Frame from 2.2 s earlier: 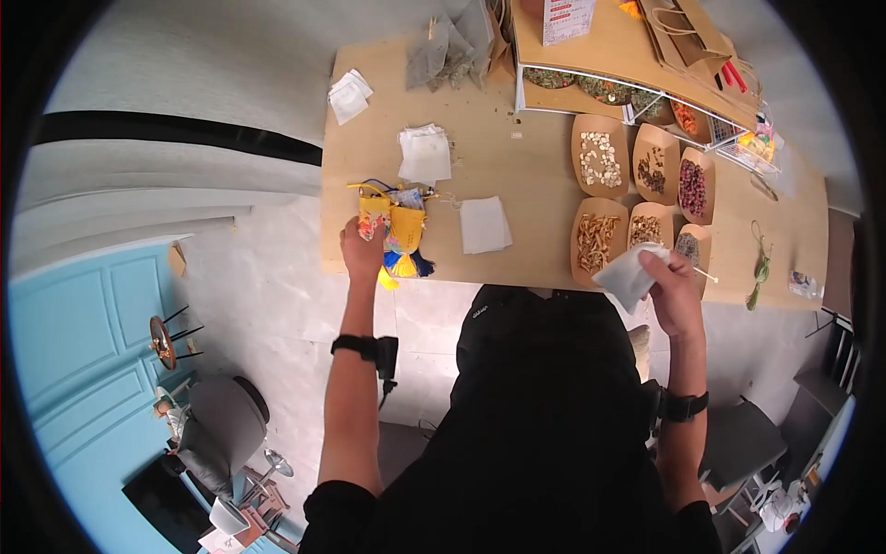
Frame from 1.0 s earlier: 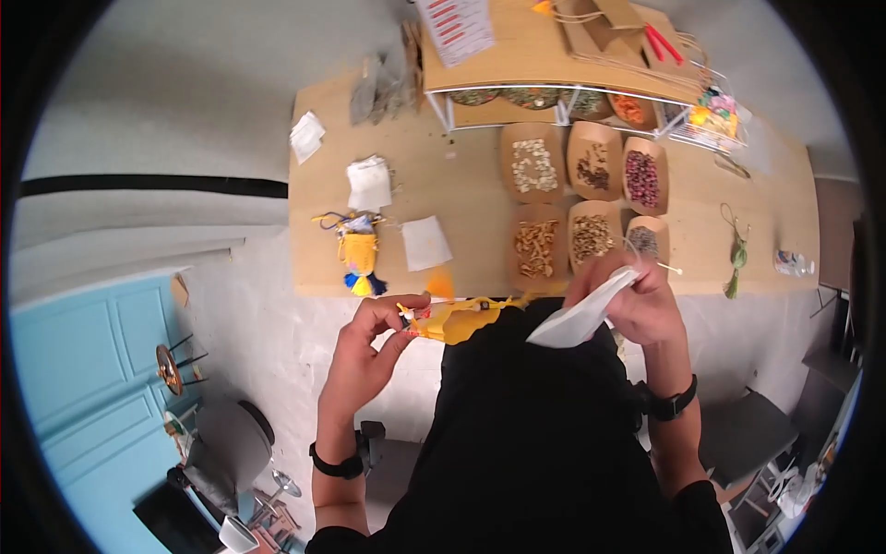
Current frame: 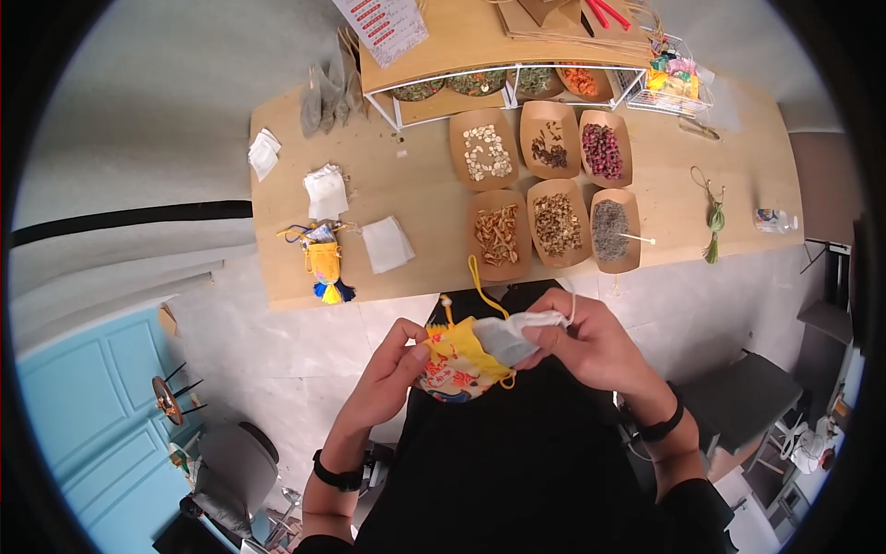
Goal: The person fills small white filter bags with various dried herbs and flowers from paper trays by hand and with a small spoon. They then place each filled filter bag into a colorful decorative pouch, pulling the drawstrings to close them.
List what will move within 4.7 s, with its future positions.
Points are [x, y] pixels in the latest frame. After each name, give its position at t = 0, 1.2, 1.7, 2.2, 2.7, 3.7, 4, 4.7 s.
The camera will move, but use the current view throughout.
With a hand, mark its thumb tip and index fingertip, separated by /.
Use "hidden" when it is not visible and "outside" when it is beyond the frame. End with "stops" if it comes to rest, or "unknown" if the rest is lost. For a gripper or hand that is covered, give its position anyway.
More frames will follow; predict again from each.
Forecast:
yellow floral drawstring pouch: [460, 364] [491, 376] [502, 371] [530, 378] [527, 383] [481, 336] [433, 315] [541, 316]
white filter bag: [509, 337] [534, 366] [515, 388] [521, 379] [527, 372] hidden hidden hidden
left hand: [421, 344]/[425, 345] [497, 424]/[505, 399] [509, 409]/[521, 369] [532, 422]/[553, 352] [531, 412]/[551, 348] [460, 334]/[487, 304] [331, 277]/[387, 263] [513, 265]/[522, 301]
right hand: [533, 321]/[528, 323] [536, 375]/[523, 362] [543, 387]/[535, 377] [599, 435]/[569, 397] [589, 451]/[522, 400] [502, 362]/[537, 349] [505, 346]/[536, 355] [540, 338]/[552, 291]

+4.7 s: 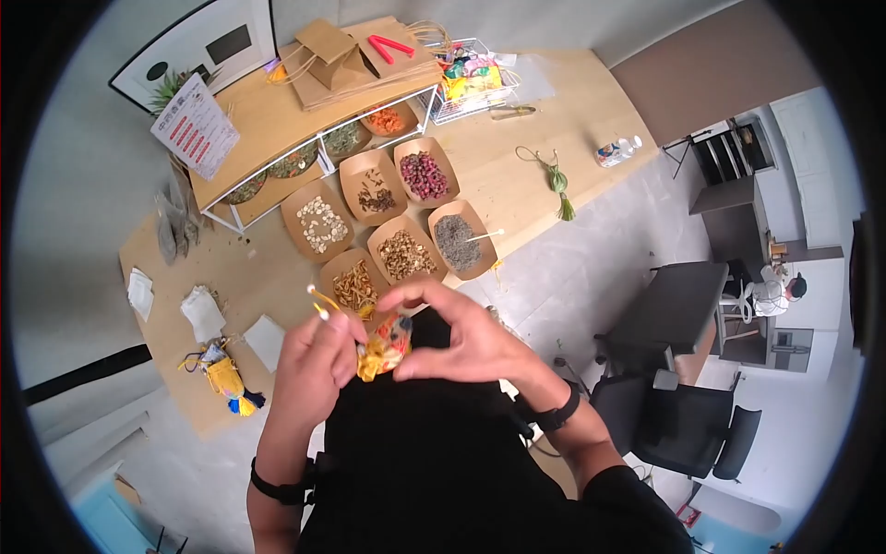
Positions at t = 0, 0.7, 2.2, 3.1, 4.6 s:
yellow floral drawstring pouch: [385, 346] [552, 214] [553, 168] [575, 175] [551, 178]
left hand: [343, 316]/[366, 341] [503, 167]/[505, 173] [374, 385]/[370, 387] [381, 391]/[377, 395] [376, 406]/[375, 407]
right hand: [390, 364]/[385, 322] [538, 216]/[525, 208] [549, 168]/[549, 170] [571, 170]/[572, 172] [553, 220]/[568, 216]

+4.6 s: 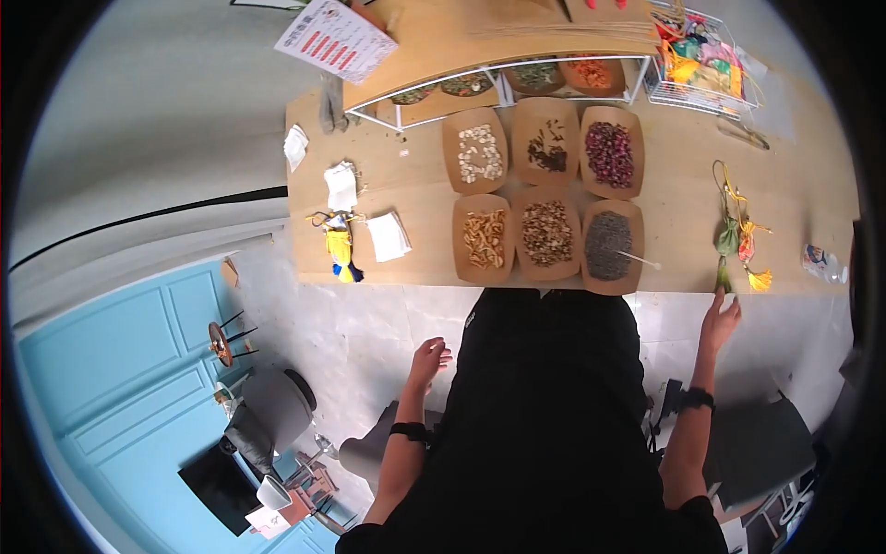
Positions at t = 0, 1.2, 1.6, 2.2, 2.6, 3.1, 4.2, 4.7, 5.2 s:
yellow floral drawstring pouch: [746, 242] [746, 242] [750, 240] [733, 240] [707, 231] [707, 232] [744, 237] stops

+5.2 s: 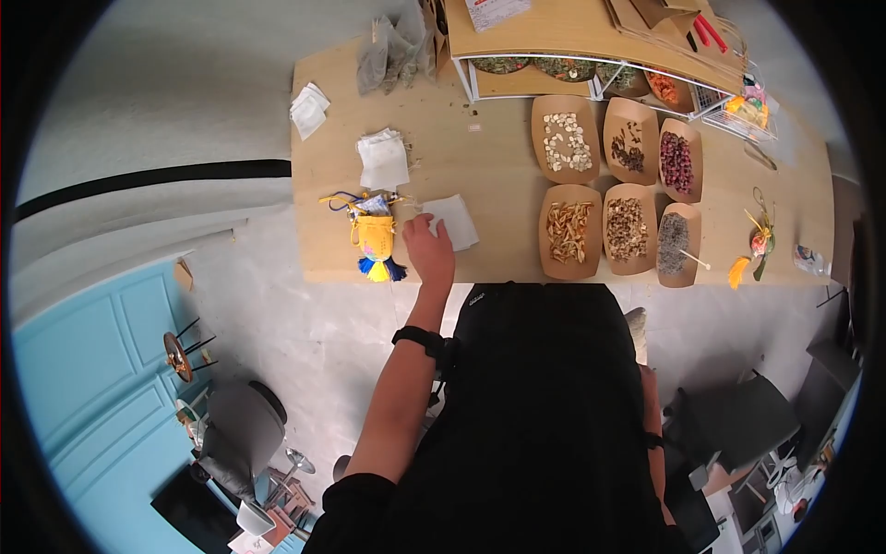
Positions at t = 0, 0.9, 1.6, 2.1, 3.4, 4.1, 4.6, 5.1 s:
white filter bag: [450, 222] [454, 223] [566, 332] [607, 327] [703, 257] [693, 222] [691, 198] [694, 178]
left hand: [445, 226]/[434, 217] [432, 238]/[431, 233] [540, 315]/[561, 310] [593, 324]/[611, 314] [691, 272]/[698, 266] [679, 245]/[695, 235] [679, 217]/[695, 203] [679, 185]/[692, 176]
right hand: [631, 368]/[631, 366] [640, 370]/[639, 370] [581, 313]/[579, 308] [627, 311]/[622, 310] [715, 276]/[713, 267] [712, 246]/[705, 233] [705, 225]/[705, 219] [692, 175]/[696, 161]

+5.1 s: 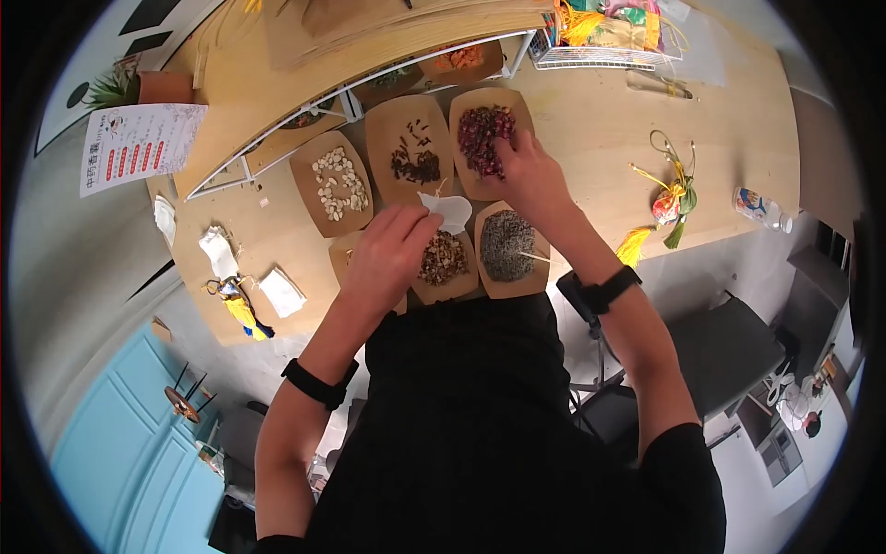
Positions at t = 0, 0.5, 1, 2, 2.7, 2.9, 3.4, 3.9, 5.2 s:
white filter bag: [448, 212] [464, 192] [473, 185] [465, 176] [476, 179] [452, 185] [447, 191] [471, 177] [440, 189]
left hand: [420, 235]/[436, 217] [442, 212]/[455, 197] [452, 208]/[461, 197] [451, 195]/[455, 184] [460, 196]/[463, 187] [439, 204]/[442, 195] [429, 214]/[434, 201] [458, 193]/[460, 185] [426, 205]/[427, 196]
right hand: [496, 172]/[500, 149] [510, 156]/[508, 145] [497, 176]/[493, 166] [513, 157]/[509, 144] [494, 169]/[493, 157] [501, 163]/[505, 141] [494, 166]/[496, 145] [511, 157]/[509, 139] [480, 167]/[481, 140]

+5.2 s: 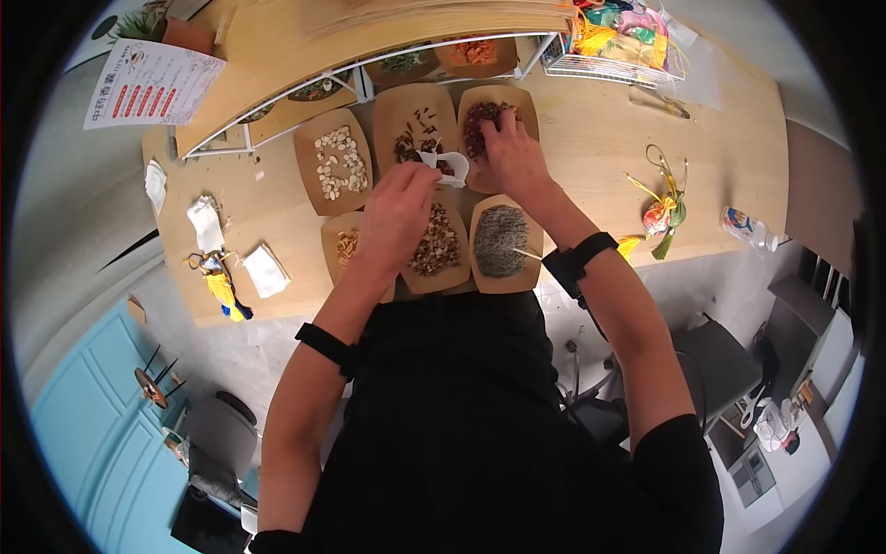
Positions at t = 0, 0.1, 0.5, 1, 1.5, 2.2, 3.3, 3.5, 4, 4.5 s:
white filter bag: [448, 169] [449, 170] [475, 159] [492, 153] [476, 162] [486, 159] [453, 171] [471, 166] [493, 152] [502, 158]
pinch of dried rose buds: hidden hidden hidden hidden hidden hidden [500, 137] [518, 145] [517, 150] [504, 156]
left hand: [432, 184]/[436, 175] [434, 186]/[437, 177] [459, 174]/[462, 166] [481, 169]/[485, 160] [459, 180]/[462, 171] [471, 174]/[474, 166] [435, 189]/[441, 180] [454, 181]/[460, 173] [488, 171]/[492, 162] [487, 175]/[494, 167]
right hand: [484, 159]/[488, 133] [488, 157]/[492, 135] [516, 145]/[518, 131] [508, 152]/[505, 134] [510, 169]/[511, 146] [522, 154]/[520, 139] [498, 157]/[498, 145] [513, 151]/[513, 140] [514, 158]/[509, 139] [529, 146]/[512, 136]

